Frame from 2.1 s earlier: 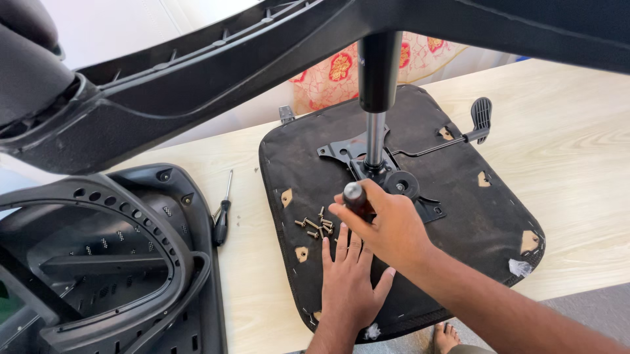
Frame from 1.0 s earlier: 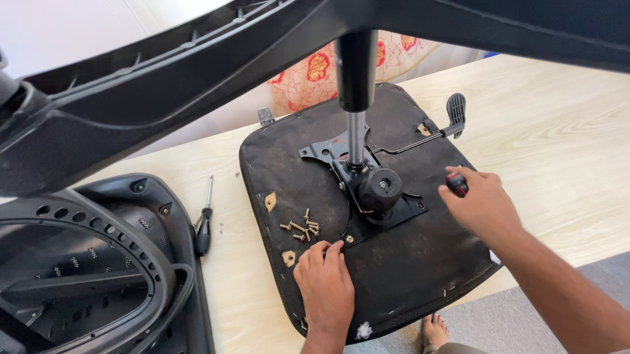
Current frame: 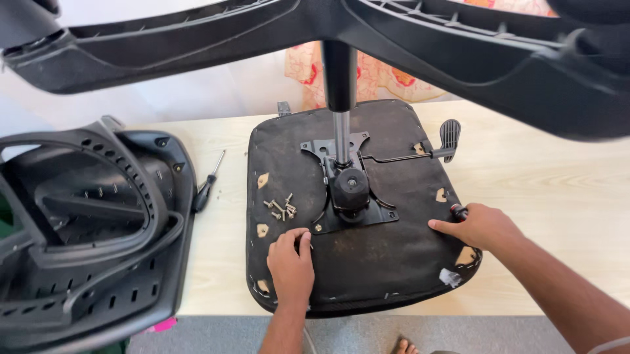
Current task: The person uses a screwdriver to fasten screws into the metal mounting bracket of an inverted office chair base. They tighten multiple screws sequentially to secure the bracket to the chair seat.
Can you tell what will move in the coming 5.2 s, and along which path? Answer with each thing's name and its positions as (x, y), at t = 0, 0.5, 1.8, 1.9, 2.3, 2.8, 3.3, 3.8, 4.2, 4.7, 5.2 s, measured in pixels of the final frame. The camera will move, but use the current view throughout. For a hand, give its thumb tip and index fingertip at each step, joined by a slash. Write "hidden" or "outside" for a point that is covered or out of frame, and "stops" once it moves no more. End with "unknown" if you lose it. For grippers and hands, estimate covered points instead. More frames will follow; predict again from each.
red and black screwdriver: (460, 212) (463, 210) (415, 193) (411, 188) (402, 191) stops
long metal screw: hidden (332, 255) (408, 234) (409, 232) (410, 228) (406, 223) (414, 216) (418, 208) (415, 210) (410, 213) (397, 216)
left hand: (308, 234)/(306, 233) (326, 249)/(323, 245) (391, 236)/(384, 231) (392, 234)/(384, 231) (391, 231)/(384, 228) (389, 228)/(381, 227) (396, 226)/(383, 221) (398, 216)/(392, 211) (398, 215)/(394, 209) (389, 219)/(381, 216) (377, 221)/(368, 221)
right hand: (431, 228)/(469, 229) (431, 225)/(471, 225) (404, 202)/(404, 199) (402, 201)/(403, 202) (398, 202)/(399, 206) (394, 206)/(395, 201) stops

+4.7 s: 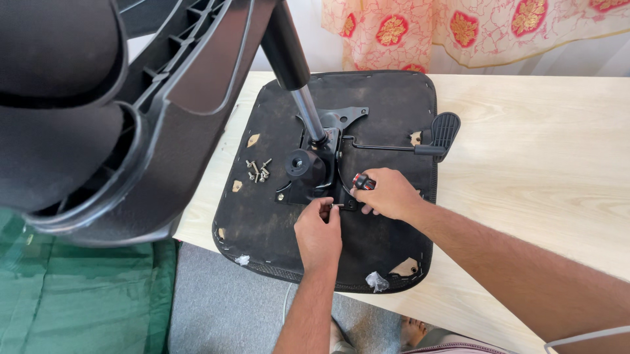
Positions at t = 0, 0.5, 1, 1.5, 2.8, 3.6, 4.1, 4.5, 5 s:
red and black screwdriver: (364, 182) (365, 183) (365, 183) (366, 204) (375, 211) (421, 175) (516, 35) (511, 66) (465, 122)
black five-arm wheeled chair base: (172, 84) (172, 84) (172, 84) (172, 84) (172, 84) (172, 84) outside outside outside
long metal screw: (337, 206) (330, 205) (283, 215) (254, 199) stops
metal screw: hidden hidden hidden (254, 181) (326, 223) (341, 211) stops
left hand: (335, 205)/(331, 200) (327, 203)/(323, 201) (279, 212)/(275, 210) (253, 186)/(251, 180) (328, 229)/(328, 220) (344, 213)/(337, 211) (345, 213)/(338, 211) (344, 214)/(338, 211) (342, 218)/(334, 214)
right hand: (352, 193)/(355, 191) (353, 193)/(358, 190) (352, 191)/(361, 192) (350, 206)/(362, 202) (357, 216)/(370, 212) (400, 155)/(398, 173) outside outside (516, 27)/outside

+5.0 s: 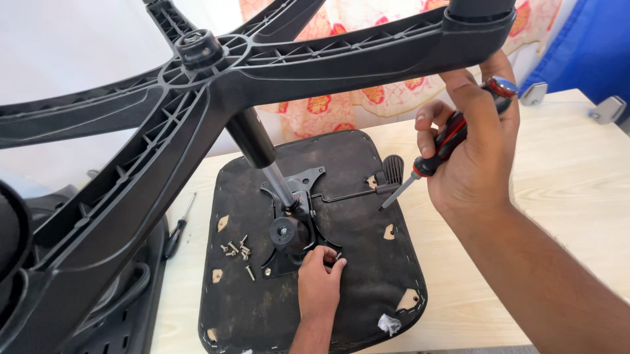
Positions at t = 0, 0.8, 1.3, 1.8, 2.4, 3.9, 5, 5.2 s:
red and black screwdriver: (445, 146) (416, 209) (396, 218) (396, 220) (371, 217) (357, 218) stops
metal screw: (338, 257) (337, 255) (335, 247) (323, 246) (333, 248) (341, 248) (342, 252) (343, 253)
left hand: (343, 259)/(334, 257) (339, 260)/(334, 258) (338, 250)/(333, 248) (326, 247)/(324, 243) (335, 249)/(330, 246) (343, 251)/(333, 242) (345, 258)/(336, 241) (346, 256)/(336, 241)
right hand: (462, 82)/(463, 39) (423, 157)/(423, 158) (396, 184)/(397, 205) (404, 184)/(398, 207) (380, 184)/(371, 202) (362, 184)/(354, 201) (347, 200)/(361, 189) (353, 214)/(349, 186)

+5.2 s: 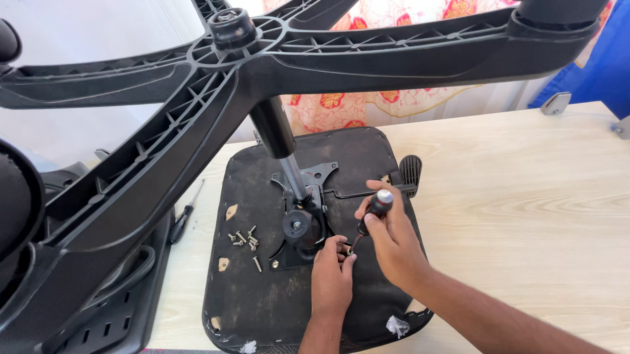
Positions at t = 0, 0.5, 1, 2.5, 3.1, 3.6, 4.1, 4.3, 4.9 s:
red and black screwdriver: (372, 214) (381, 215) (375, 217) (364, 224) (363, 231) (364, 226) (366, 220) (362, 224) (360, 222)
left hand: (353, 257)/(345, 240) (355, 256)/(352, 246) (356, 260)/(350, 252) stops
right hand: (368, 215)/(367, 186) (364, 213)/(381, 200) (356, 218)/(379, 186) (351, 235)/(358, 208) (350, 212)/(373, 211) (353, 220)/(376, 208) (357, 228)/(372, 208) (356, 226)/(349, 207) (347, 218)/(365, 208)

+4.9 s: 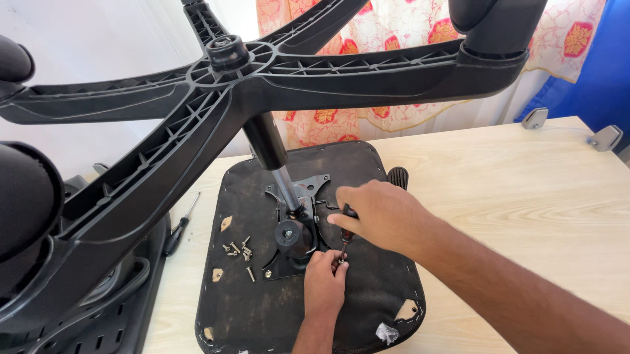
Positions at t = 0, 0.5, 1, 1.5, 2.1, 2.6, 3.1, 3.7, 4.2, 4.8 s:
right hand: (336, 223)/(353, 213) (336, 214)/(351, 211) (336, 218)/(353, 213) (342, 226)/(349, 207) (336, 228)/(338, 214) (333, 231)/(346, 216) (332, 233)/(346, 213) (333, 204)/(359, 204) (332, 220)/(361, 221) (339, 221)/(355, 199)

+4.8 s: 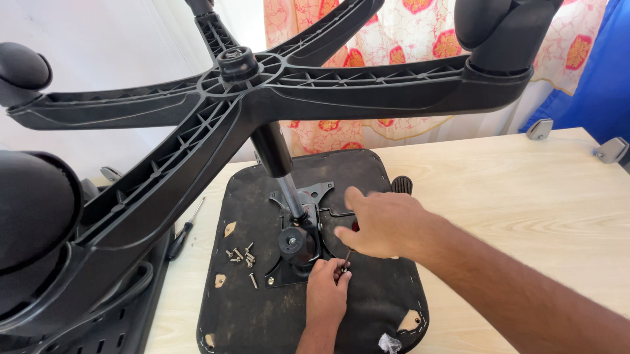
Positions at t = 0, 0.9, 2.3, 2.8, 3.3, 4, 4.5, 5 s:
red and black screwdriver: (354, 231) (345, 231) (351, 232) (351, 233) (343, 233) (343, 231) (341, 228) (345, 232)
right hand: (343, 231)/(358, 208) (341, 240)/(343, 221) (343, 230)/(356, 217) (354, 235)/(347, 218) (334, 244)/(346, 227) (343, 247)/(357, 231) (339, 232)/(343, 210) (342, 236)/(347, 223)

